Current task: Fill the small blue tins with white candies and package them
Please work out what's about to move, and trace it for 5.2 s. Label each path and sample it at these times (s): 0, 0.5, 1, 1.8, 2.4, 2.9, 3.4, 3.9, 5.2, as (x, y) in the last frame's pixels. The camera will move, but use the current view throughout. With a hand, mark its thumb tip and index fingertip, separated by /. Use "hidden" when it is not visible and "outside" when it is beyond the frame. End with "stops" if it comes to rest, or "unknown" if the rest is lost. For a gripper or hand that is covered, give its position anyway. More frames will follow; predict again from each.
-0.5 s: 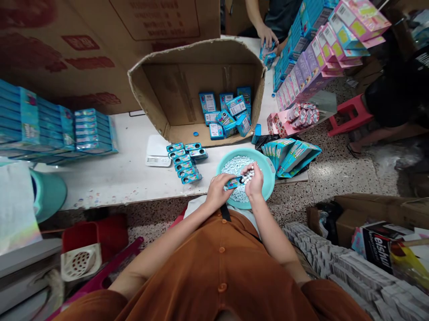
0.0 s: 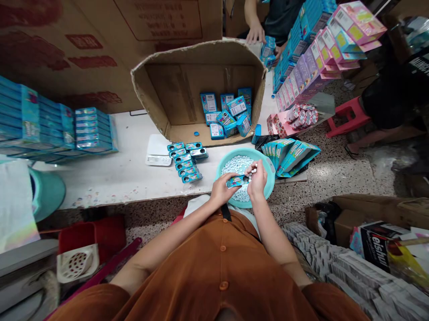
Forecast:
small blue candy tin: (237, 181) (239, 181) (239, 174) (226, 175) (222, 180) (234, 185) (235, 185) (238, 183) (213, 173)
left hand: (239, 186)/(238, 175) (240, 184)/(240, 173) (241, 181)/(240, 173) (228, 180)/(224, 172) (223, 184)/(220, 176) (233, 189)/(234, 180) (236, 189)/(238, 179) (239, 189)/(240, 179) (216, 177)/(212, 170)
right hand: (263, 161)/(253, 167) (262, 158)/(254, 165) (263, 157)/(254, 162) (240, 178)/(240, 178) (228, 181)/(230, 184) (257, 165)/(254, 168) (258, 165)/(254, 170) (259, 164)/(254, 169) (254, 180)/(252, 180)

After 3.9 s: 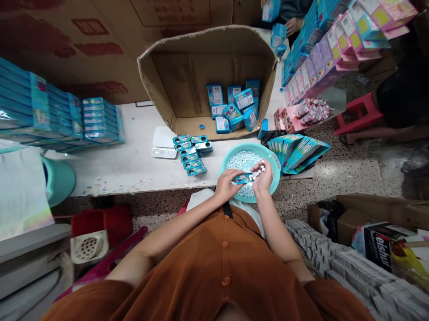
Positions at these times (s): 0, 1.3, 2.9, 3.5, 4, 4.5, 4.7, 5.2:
small blue candy tin: (243, 178) (218, 168) (206, 152) stops
small blue candy tin: (222, 124) (222, 124) (222, 124) (225, 145) (223, 168) (227, 175) (227, 175) (242, 177)
left hand: (244, 184)/(246, 174) (221, 172)/(217, 164) (227, 125)/(221, 125) (223, 151)/(219, 145) (222, 173)/(216, 168) (225, 182)/(222, 173) (225, 181)/(223, 172) (235, 183)/(242, 173)
right hand: (266, 159)/(260, 164) (258, 176)/(257, 176) (252, 181)/(252, 180) (237, 169)/(241, 161) (229, 179)/(228, 176) unknown

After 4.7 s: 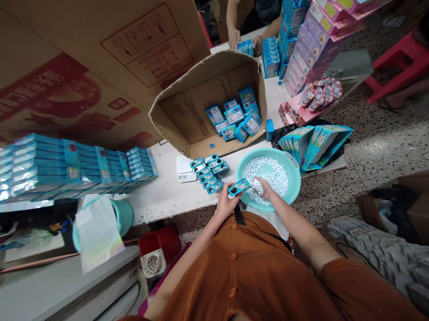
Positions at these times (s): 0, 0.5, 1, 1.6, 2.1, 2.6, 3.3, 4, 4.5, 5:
small blue candy tin: (239, 188) (254, 188) (255, 190) (257, 188) (257, 185) (256, 185) (258, 187) (259, 189) (256, 189) (245, 187)
left hand: (240, 194)/(236, 185) (251, 193)/(256, 182) (259, 192)/(264, 182) (261, 190)/(264, 179) (262, 187)/(265, 176) (262, 186)/(264, 175) (264, 188)/(266, 176) (264, 188)/(265, 178) (260, 189)/(259, 179) (251, 191)/(244, 181)
right hand: (255, 177)/(253, 182) (275, 166)/(274, 170) (278, 167)/(274, 173) (277, 165)/(273, 174) (276, 163)/(272, 171) (275, 163)/(270, 172) (278, 167)/(265, 173) (271, 177)/(258, 180) (283, 177)/(279, 169) (253, 190)/(256, 186)

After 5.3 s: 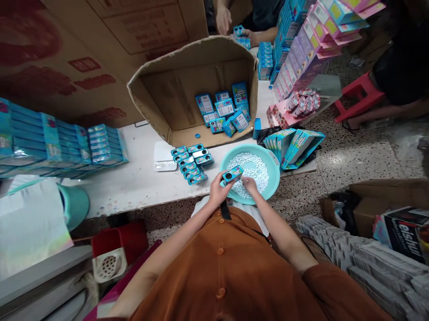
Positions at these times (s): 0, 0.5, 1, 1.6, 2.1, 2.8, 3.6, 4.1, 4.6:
small blue candy tin: (233, 175) (242, 179) (240, 180) (240, 180) (242, 178) (235, 176) (241, 176) (244, 176) (243, 180)
left hand: (234, 182)/(229, 172) (241, 184)/(244, 174) (242, 185)/(243, 174) (242, 185)/(244, 174) (242, 184)/(242, 173) (234, 183)/(234, 173) unknown
right hand: (241, 176)/(242, 183) (262, 158)/(257, 164) (257, 161)/(247, 169) (256, 161)/(244, 169) (265, 164)/(250, 168) (234, 186)/(237, 182) (242, 153)/(242, 146) (269, 158)/(265, 162) (256, 164)/(251, 170)

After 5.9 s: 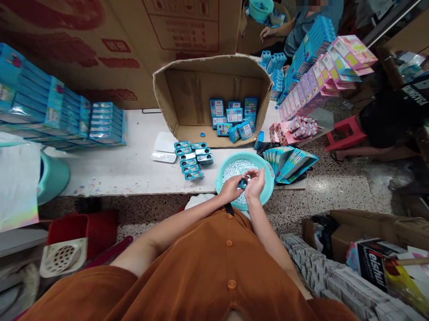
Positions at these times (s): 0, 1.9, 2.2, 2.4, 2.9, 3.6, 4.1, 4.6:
small blue candy tin: (243, 183) (203, 168) (208, 173) (209, 178) (213, 181) (207, 165) stops
blue cardboard display tray: hidden hidden hidden hidden hidden (305, 157) (308, 137) (155, 163)
blue cardboard display tray: hidden hidden hidden hidden hidden (307, 162) (322, 150) (171, 166)
left hand: (243, 189)/(248, 180) (206, 171)/(201, 165) (208, 171)/(198, 171) (214, 180)/(204, 181) (209, 183)/(211, 175) (205, 169)/(205, 163) (208, 168)/(205, 158) (130, 164)/(151, 163)
right hand: (264, 169)/(251, 172) (251, 189)/(249, 189) (231, 190)/(235, 177) (214, 190)/(213, 170) (221, 185)/(218, 174) (299, 159)/(298, 162) (307, 161)/(305, 165) (169, 193)/(167, 194)

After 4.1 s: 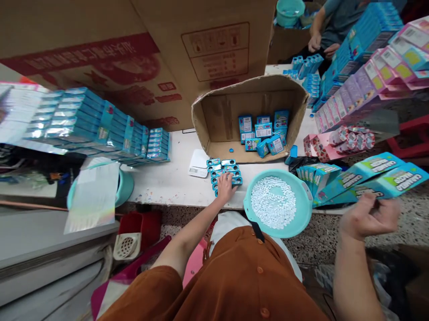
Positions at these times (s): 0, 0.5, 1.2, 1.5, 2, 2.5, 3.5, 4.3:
small blue candy tin: (214, 162) (214, 162) (214, 162) (214, 162) (214, 162) (212, 163) (198, 165) (189, 156)
blue cardboard display tray: (369, 169) (197, 193) (142, 200) (158, 197) (163, 182) (158, 179) stops
blue cardboard display tray: (392, 183) (205, 189) (144, 197) (213, 184) (260, 204) (262, 199) (259, 200) (256, 198)
left hand: (236, 186)/(234, 176) (173, 188)/(188, 185) (151, 197)/(163, 198) (151, 198)/(154, 197) (163, 190)/(158, 188) (202, 168)/(204, 162) (192, 168)/(193, 162) (182, 158)/(183, 153)
right hand: (366, 195)/(363, 199) (202, 217)/(200, 217) (140, 214)/(138, 213) (209, 198)/(212, 194) (249, 211)/(252, 206) (253, 206)/(253, 202) (248, 217)/(253, 211) (246, 212)/(251, 207)

